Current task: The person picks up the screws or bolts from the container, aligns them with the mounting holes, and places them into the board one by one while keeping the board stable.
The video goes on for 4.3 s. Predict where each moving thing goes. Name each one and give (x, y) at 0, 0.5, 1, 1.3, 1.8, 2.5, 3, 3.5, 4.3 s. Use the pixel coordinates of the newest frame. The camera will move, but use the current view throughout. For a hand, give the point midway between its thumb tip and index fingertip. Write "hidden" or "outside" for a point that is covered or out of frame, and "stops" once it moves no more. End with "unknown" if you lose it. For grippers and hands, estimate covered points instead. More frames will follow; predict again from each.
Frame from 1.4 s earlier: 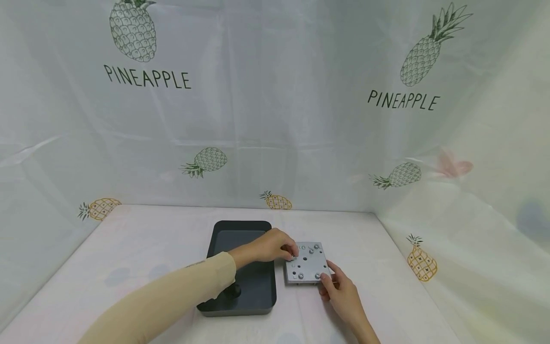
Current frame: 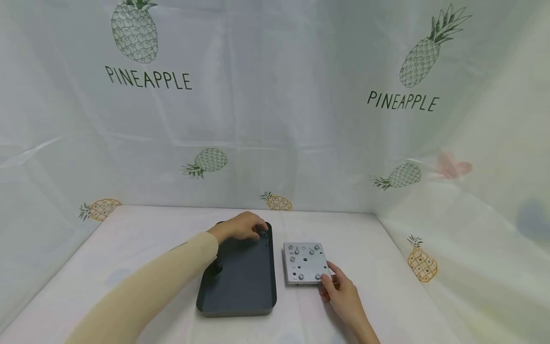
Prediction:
small silver screw: hidden hidden hidden (258, 238) (258, 239) (258, 239) (262, 237) (281, 252) (294, 270)
left hand: (263, 237) (263, 241) (257, 242) (256, 243) (256, 245) (258, 242) (263, 240) (281, 255) (295, 274)

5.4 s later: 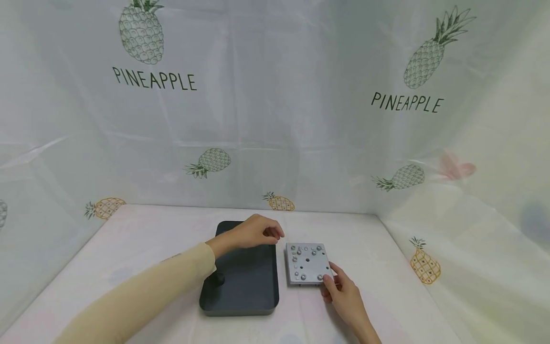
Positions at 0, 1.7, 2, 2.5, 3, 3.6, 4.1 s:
left hand: (281, 243) (265, 252) (264, 254) (262, 255) (261, 248) (275, 246) unknown

